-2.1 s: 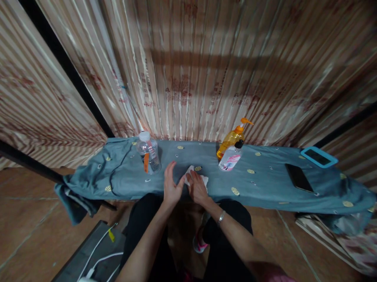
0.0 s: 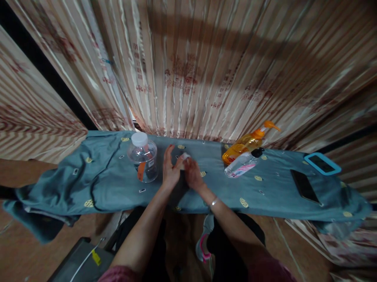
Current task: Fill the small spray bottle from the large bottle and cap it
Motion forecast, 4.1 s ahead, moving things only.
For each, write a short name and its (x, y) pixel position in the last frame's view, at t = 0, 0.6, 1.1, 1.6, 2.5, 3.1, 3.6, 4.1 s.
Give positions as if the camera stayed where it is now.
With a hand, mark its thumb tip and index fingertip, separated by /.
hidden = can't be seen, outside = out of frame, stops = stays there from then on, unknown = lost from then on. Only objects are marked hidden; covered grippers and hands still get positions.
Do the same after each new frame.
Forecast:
white tissue: hidden (223, 191) (206, 177) (186, 188) (166, 158) (193, 166) (223, 200) (196, 193)
left hand: (181, 156)/(175, 146) (180, 157)/(174, 148) (180, 160)/(175, 150) (181, 159)/(176, 149) (198, 171)/(196, 158) (186, 163)/(182, 152) (183, 162)/(179, 152) (179, 160)/(174, 150)

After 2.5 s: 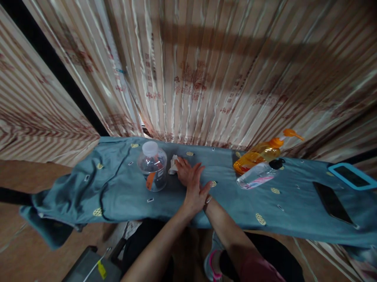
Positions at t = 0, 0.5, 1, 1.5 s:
white tissue: (174, 164) (203, 175) (236, 213) (207, 206)
left hand: (210, 182)/(207, 168) (196, 172)/(192, 160) (193, 171)/(189, 160) (189, 169)/(184, 158)
right hand: (179, 168)/(175, 161) (209, 187)/(205, 177) (244, 223)/(238, 211) (205, 194)/(204, 191)

